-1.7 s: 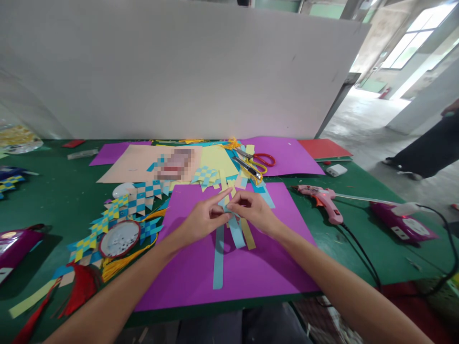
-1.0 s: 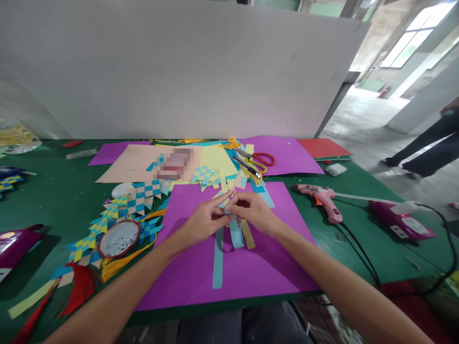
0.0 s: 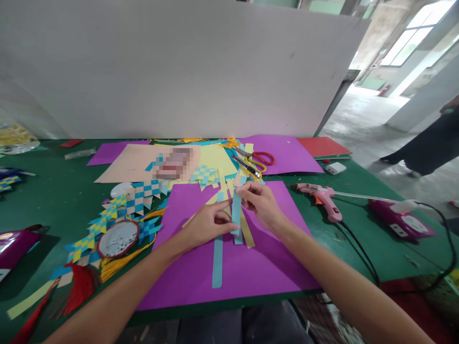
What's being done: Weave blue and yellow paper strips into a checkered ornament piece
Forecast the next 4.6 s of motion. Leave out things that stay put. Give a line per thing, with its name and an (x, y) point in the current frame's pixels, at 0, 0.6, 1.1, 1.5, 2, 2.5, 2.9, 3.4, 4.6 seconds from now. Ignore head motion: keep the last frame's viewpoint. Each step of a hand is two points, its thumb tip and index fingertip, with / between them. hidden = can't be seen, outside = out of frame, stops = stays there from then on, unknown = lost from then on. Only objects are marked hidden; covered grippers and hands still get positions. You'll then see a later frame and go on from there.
left hand: (239, 227)/(238, 205) (241, 229)/(236, 229) (239, 229)/(235, 228) (240, 228)/(234, 229) (240, 225)/(234, 230) (241, 227)/(238, 227) (226, 205)/(242, 218) (232, 210)/(220, 224) (216, 191)/(215, 199)
right hand: (237, 190)/(244, 199) (239, 189)/(248, 198) (240, 188)/(248, 198) (240, 188)/(249, 197) (244, 185)/(255, 195) (240, 188)/(250, 198) (238, 190)/(247, 199) (231, 197)/(236, 203) (224, 219)/(224, 210)

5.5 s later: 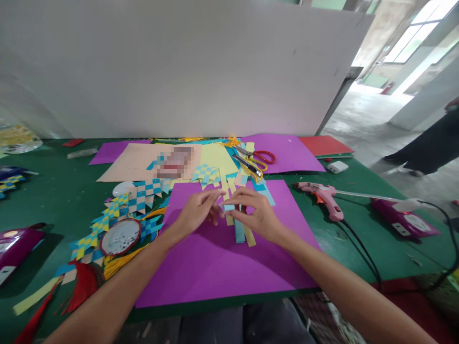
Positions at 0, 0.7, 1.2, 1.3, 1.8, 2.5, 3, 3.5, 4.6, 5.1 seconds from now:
light blue paper strip: (227, 207) (216, 218) (213, 212) (213, 203) (213, 201) (232, 215) (231, 219) (231, 224) (231, 226) (232, 219)
left hand: (220, 191)/(226, 195) (227, 198)/(227, 192) (225, 199)/(220, 186) (220, 192)/(215, 185) (205, 181)/(203, 183) (228, 205)/(222, 216) (231, 212)/(226, 220) (232, 212)/(225, 223) (232, 215)/(225, 224) (235, 219)/(225, 227)
right hand: (227, 211)/(220, 208) (225, 215)/(218, 212) (230, 209)/(228, 213) (230, 210)/(227, 211) (228, 223)/(220, 224) (229, 202)/(239, 211) (230, 201)/(234, 205) (229, 205)/(233, 209) (229, 205)/(237, 212) (233, 200)/(242, 205)

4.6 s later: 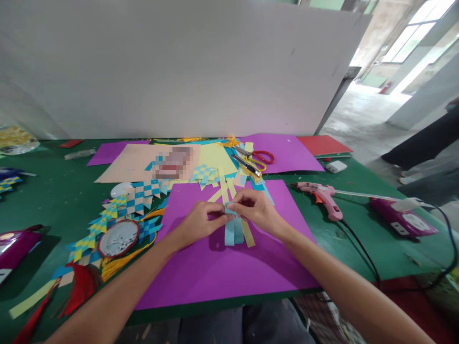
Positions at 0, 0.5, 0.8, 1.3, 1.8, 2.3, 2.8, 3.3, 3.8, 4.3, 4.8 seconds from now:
light blue paper strip: hidden hidden hidden hidden hidden hidden hidden (230, 228) (225, 216) (227, 200) (227, 205)
light blue paper strip: (229, 226) (230, 220) (234, 207) (236, 206) (236, 203) (237, 200) (239, 198) (244, 191) (244, 192) (234, 206) (235, 205)
left hand: (231, 216)/(224, 224) (233, 219)/(224, 228) (237, 224)/(229, 234) (237, 225)/(223, 234) (237, 222)/(223, 230) (235, 217)/(228, 228) (234, 216)/(227, 228) (234, 215)/(231, 216) (229, 213)/(229, 213) (230, 207)/(231, 200) (231, 210)/(230, 193)
right hand: (228, 206)/(235, 212) (232, 200)/(241, 206) (239, 189)/(247, 197) (243, 187)/(252, 195) (246, 183)/(255, 193) (249, 180)/(258, 189) (251, 179)/(260, 189) (259, 174)/(267, 184) (258, 174)/(267, 185) (241, 187)/(249, 196) (242, 185)/(248, 194)

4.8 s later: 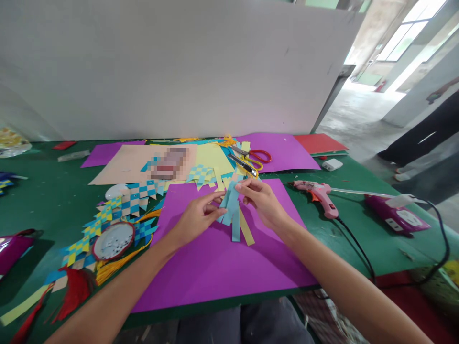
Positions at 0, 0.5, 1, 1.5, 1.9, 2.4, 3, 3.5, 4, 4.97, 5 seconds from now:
light blue paper strip: (223, 205) (221, 208) (221, 211) (226, 208) (225, 203) (227, 201) (214, 191) (213, 190) (212, 191) (224, 197) (224, 197)
light blue paper strip: (231, 205) (230, 206) (229, 206) (227, 206) (226, 202) (228, 200) (215, 191) (213, 190) (213, 190) (225, 197) (225, 197)
light blue paper strip: (236, 226) (236, 226) (236, 226) (236, 226) (236, 226) (236, 226) (236, 226) (236, 226) (237, 228) (223, 214) (224, 211)
left hand: (227, 210)/(227, 193) (228, 208)/(232, 197) (226, 208)/(236, 202) (231, 211)/(236, 215) (230, 209)/(236, 213) (232, 209)/(236, 217) (222, 198)/(227, 201) (218, 196)/(224, 197) (217, 196)/(224, 197) (229, 204)/(234, 209) (229, 204)/(234, 209)
right hand: (238, 185)/(244, 194) (236, 188)/(241, 195) (236, 186)/(242, 193) (232, 188)/(237, 194) (230, 191)/(232, 183) (230, 191)/(236, 200) (234, 195)/(231, 196) (239, 209)/(235, 205) (241, 208)/(240, 207) (234, 193)/(235, 190) (234, 192)/(235, 189)

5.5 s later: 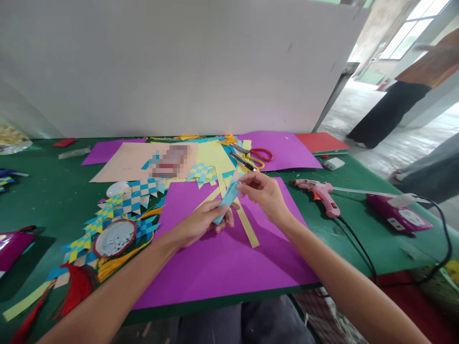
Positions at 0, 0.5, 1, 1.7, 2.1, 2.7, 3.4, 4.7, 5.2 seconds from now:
light blue paper strip: (227, 202) (230, 197) (234, 210) (204, 178) (209, 190) (211, 202) hidden hidden hidden
yellow paper strip: (221, 183) (221, 183) (221, 183) (221, 183) (221, 183) (223, 193) (222, 187) (247, 182) (249, 183)
left hand: (230, 205)/(234, 214) (229, 203)/(235, 213) (231, 211)/(232, 230) (204, 184)/(208, 189) (212, 195)/(211, 184) (210, 194)/(211, 188) (220, 199)/(220, 194) (229, 205)/(229, 222) (220, 208)/(231, 212)
right hand: (237, 186)/(239, 183) (231, 194)/(224, 200) (226, 210)/(226, 209) (238, 191)/(234, 193) (229, 219)/(227, 217) (230, 210)/(229, 216) (229, 206)/(228, 210) (261, 166)/(257, 180) (264, 164)/(261, 176)

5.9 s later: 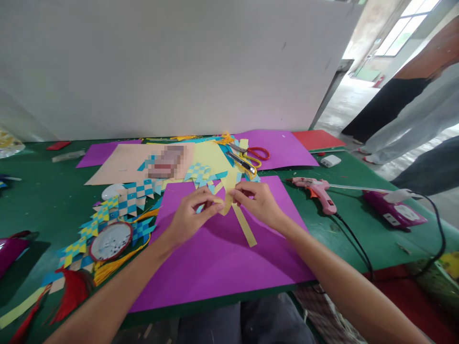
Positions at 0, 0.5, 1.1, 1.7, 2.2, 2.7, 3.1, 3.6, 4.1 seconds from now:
yellow paper strip: (227, 201) (219, 212) (222, 215) stops
left hand: (222, 204)/(222, 209) (221, 202)/(223, 204) (225, 208)/(221, 183) (226, 208)/(224, 186) (226, 209)/(226, 188) (227, 209)/(226, 190) (227, 210)/(226, 190) (227, 210)/(227, 190) (230, 212)/(228, 203)
right hand: (230, 191)/(237, 205) (224, 209)/(231, 219) (222, 202)/(223, 205) (221, 204)/(226, 210) (222, 205)/(228, 211) (222, 205)/(228, 211) (221, 205)/(228, 212) (221, 205)/(228, 212) (224, 196)/(232, 205)

